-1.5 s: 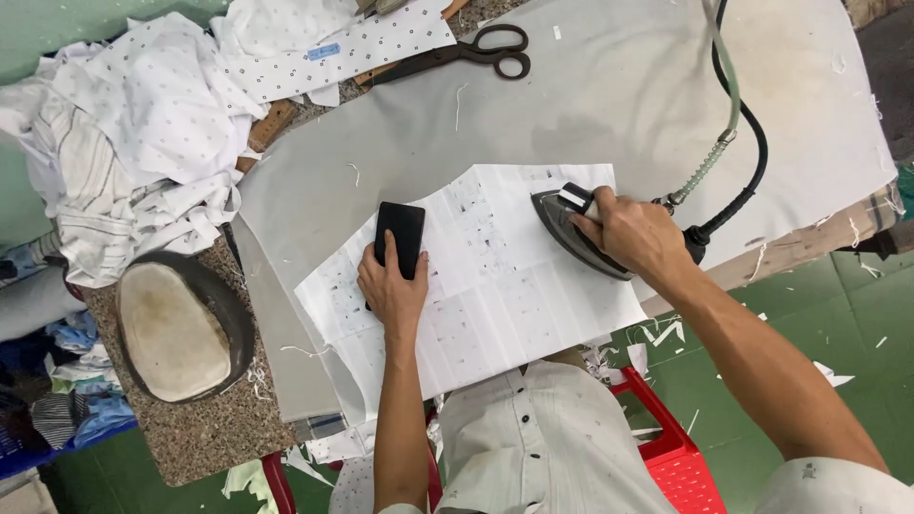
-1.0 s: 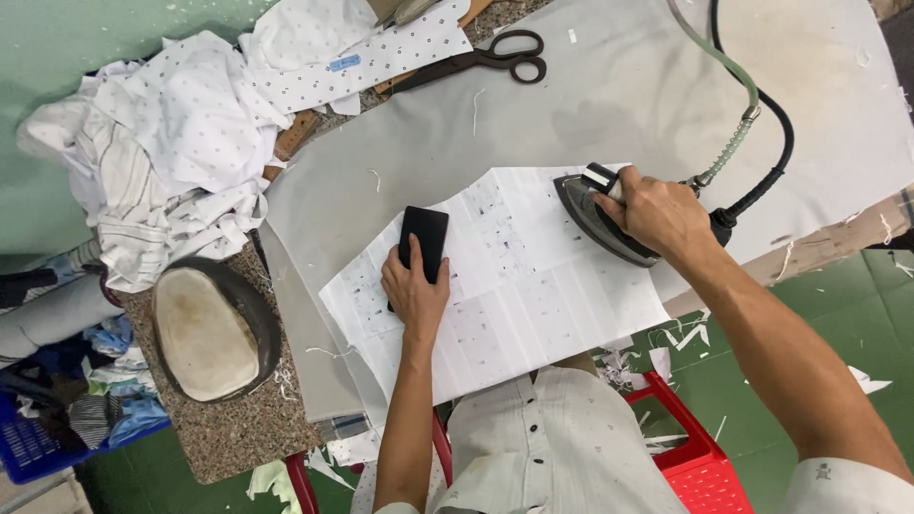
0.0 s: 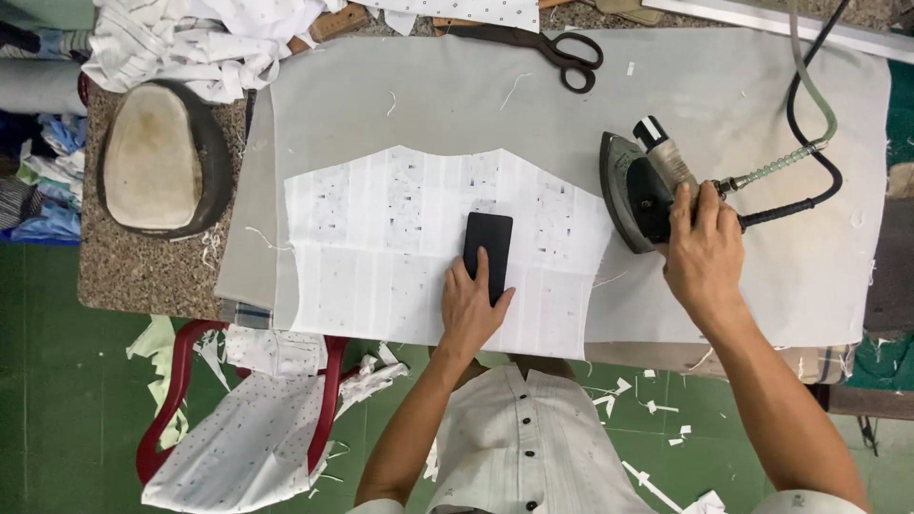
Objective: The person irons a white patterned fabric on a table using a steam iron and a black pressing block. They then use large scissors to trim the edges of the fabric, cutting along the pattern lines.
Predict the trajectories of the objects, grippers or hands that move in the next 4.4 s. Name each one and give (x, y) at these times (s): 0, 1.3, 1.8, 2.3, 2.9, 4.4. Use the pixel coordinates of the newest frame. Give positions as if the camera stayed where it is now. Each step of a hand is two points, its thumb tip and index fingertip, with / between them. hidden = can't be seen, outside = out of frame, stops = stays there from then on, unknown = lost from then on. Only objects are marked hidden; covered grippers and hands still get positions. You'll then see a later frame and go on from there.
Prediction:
steam iron: (651, 193) (377, 273) (330, 249) (339, 257) (335, 272) (305, 148)
black pressing block: (486, 257) (523, 262) (523, 262) (523, 262) (522, 267) (354, 236)
left hand: (511, 289)/(481, 249) (322, 276)/(308, 247) (273, 252)/(259, 228) (513, 342)/(513, 323) (555, 291)/(539, 257) (386, 251)/(388, 222)
right hand: (675, 238)/(687, 185) (366, 295)/(370, 260) (315, 261)/(328, 233) (308, 257)/(332, 237) (313, 290)/(325, 262) (278, 176)/(286, 146)

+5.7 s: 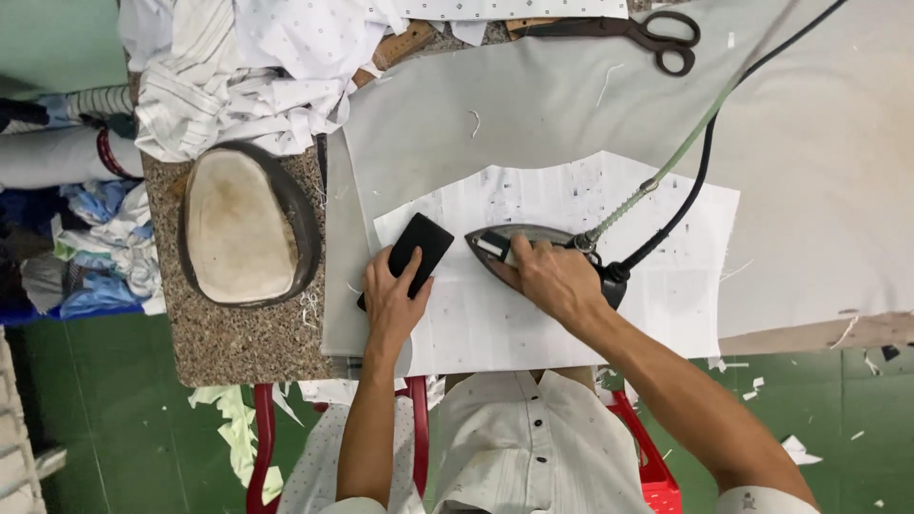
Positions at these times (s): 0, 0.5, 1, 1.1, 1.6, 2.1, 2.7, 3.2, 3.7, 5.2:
steam iron: (536, 260) (657, 208) (827, 174) (829, 169) (829, 180) (829, 180) (829, 180) (829, 180) (836, 157) (890, 85)
black pressing block: (411, 257) (518, 269) (645, 267) (614, 254) (426, 230) (381, 167) (381, 167) (381, 167) (391, 167) (519, 222)
white patterned shirt panel: (557, 264) (557, 264) (557, 264) (557, 264) (557, 264) (557, 264) (557, 264) (557, 264) (557, 264) (640, 454)
left hand: (429, 278)/(421, 248) (544, 287)/(545, 256) (667, 290)/(663, 256) (641, 278)/(624, 241) (453, 246)/(431, 218) (428, 269)/(406, 253) (457, 341)/(421, 324) (456, 317)/(418, 294) (457, 184)/(409, 161) outside/(493, 508)
right hand: (495, 268)/(522, 248) (638, 190)/(668, 181) (851, 168)/(888, 135) (825, 226)/(883, 165) (726, 214)/(770, 174) (650, 288)/(667, 252) (642, 288)/(650, 245) (655, 271)/(667, 232) (882, 141)/(889, 114) (832, 476)/(842, 479)

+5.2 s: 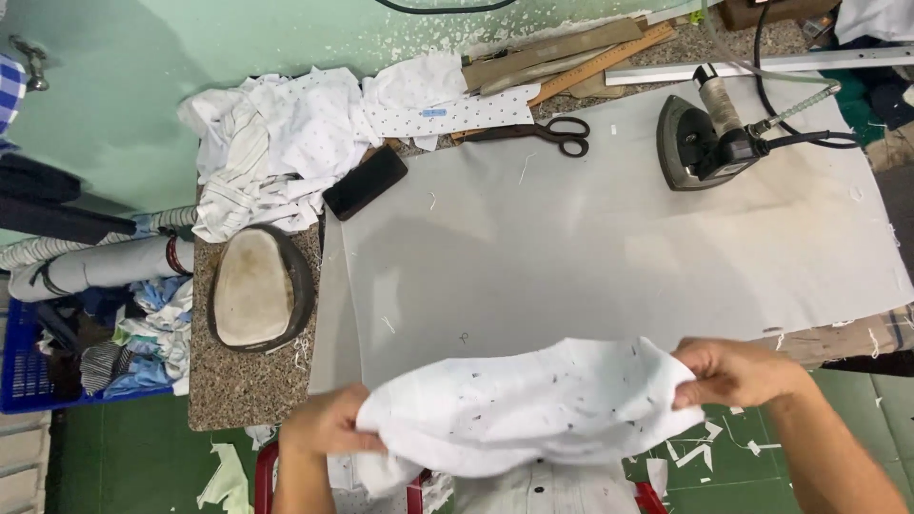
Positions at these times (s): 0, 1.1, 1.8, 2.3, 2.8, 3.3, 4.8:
white patterned shirt panel: (526, 407) (484, 234) (518, 51) (521, 153) (568, 247) (541, 251) (520, 233)
left hand: (390, 453)/(398, 444) (449, 357)/(465, 344) (227, 159)/(207, 120) (377, 321)/(385, 313) (472, 404)/(468, 373) (440, 265)/(419, 251) (441, 235)/(427, 212)
right hand: (671, 405)/(690, 414) (577, 295)/(560, 290) (869, 32)/outside (657, 276)/(637, 261) (669, 320)/(651, 302) (583, 221)/(603, 200) (575, 202)/(584, 181)

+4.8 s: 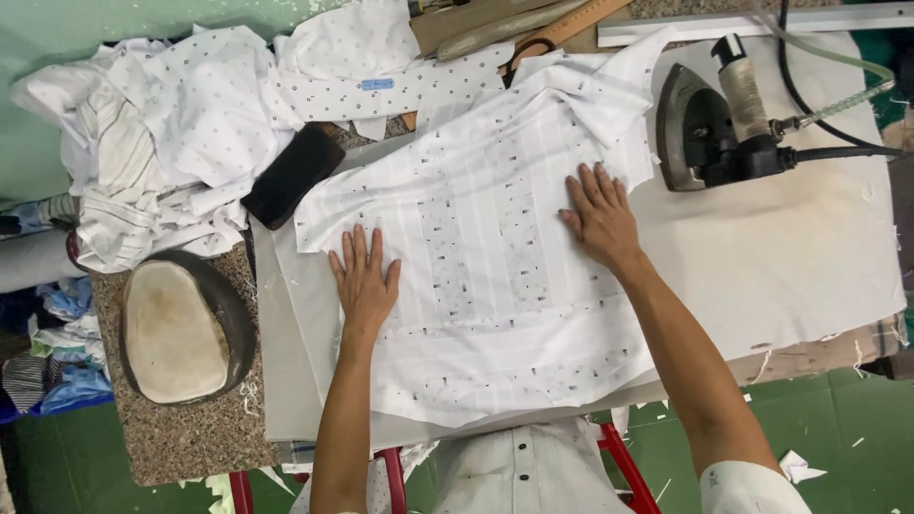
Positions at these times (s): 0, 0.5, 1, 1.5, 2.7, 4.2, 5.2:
steam iron: (711, 128) (710, 123) (751, 219) (751, 215) (751, 215) (754, 218) (405, 312)
left hand: (397, 260)/(377, 229) (588, 307)/(545, 271) (584, 346)/(574, 322) (425, 269)/(402, 244) (352, 376)/(312, 370) (712, 322)/(685, 275) (350, 330)/(315, 314)
right hand: (558, 210)/(567, 178) (738, 123)/(761, 63) (748, 254)/(761, 234) (567, 222)/(580, 189) (675, 315)/(691, 291) (739, 187)/(751, 185) (384, 325)/(397, 297)

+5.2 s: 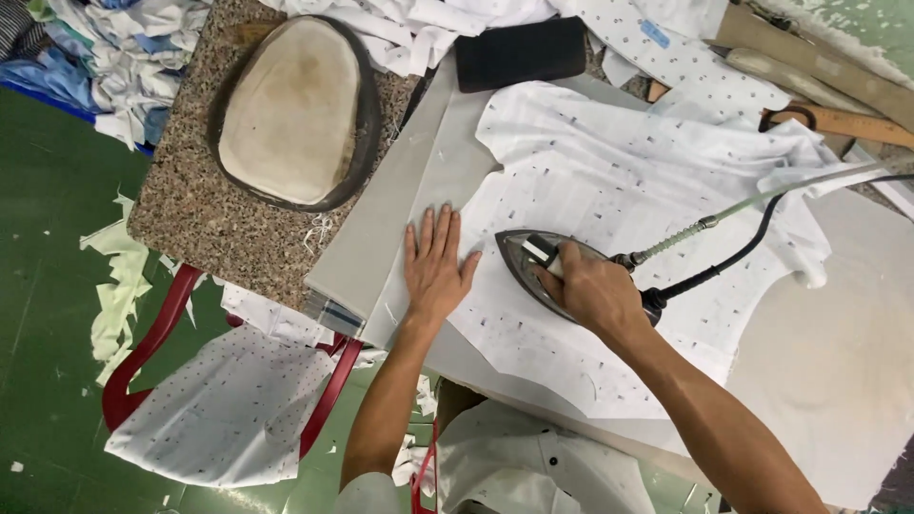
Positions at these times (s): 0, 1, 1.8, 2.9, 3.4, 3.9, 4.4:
steam iron: (568, 277) (544, 248) (544, 271) (497, 250) (482, 242) (555, 253) (727, 349)
black pressing block: (520, 53) (528, 60) (435, 277) (583, 308) (579, 309) (539, 364) (553, 271)
left hand: (480, 250)/(457, 212) (509, 94)/(524, 40) (465, 317)/(435, 264) (623, 345)/(615, 337) (622, 338)/(611, 341) (546, 395)/(556, 358) (566, 300)/(593, 274)
right hand: (540, 275)/(565, 257) (510, 254)/(530, 238) (508, 262)/(524, 240) (458, 250)/(482, 231) (443, 242)/(467, 220) (507, 249)/(529, 238) (719, 319)/(737, 331)

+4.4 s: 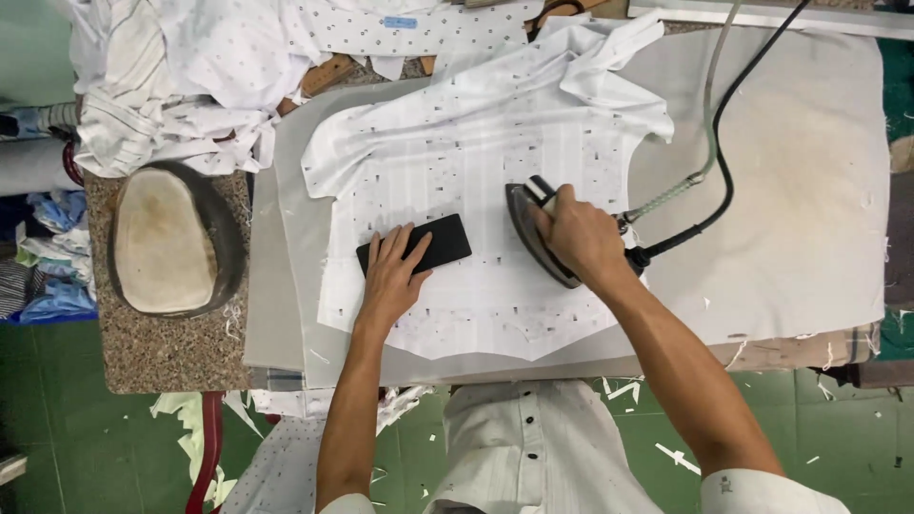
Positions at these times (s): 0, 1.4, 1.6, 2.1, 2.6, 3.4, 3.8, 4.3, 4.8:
steam iron: (557, 236) (341, 308) (339, 322) (394, 323) (535, 307) (619, 282) (654, 295) (705, 262) (733, 234)
black pressing block: (416, 247) (246, 346) (247, 346) (303, 303) (357, 280) (467, 270) (535, 269) (582, 264) (596, 258)
left hand: (429, 265)/(431, 233) (258, 350)/(241, 339) (261, 349)/(241, 339) (329, 310)/(299, 289) (385, 285)/(359, 267) (482, 292)/(486, 262) (543, 294)/(557, 261) (589, 287)/(607, 259) (605, 282)/(619, 252)
right hand: (532, 215)/(562, 216) (310, 325)/(329, 301) (310, 344)/(324, 318) (371, 359)/(375, 326) (513, 347)/(509, 315) (604, 249)/(634, 260) (644, 265)/(671, 274) (703, 222)/(734, 232) (734, 274)/(762, 237)

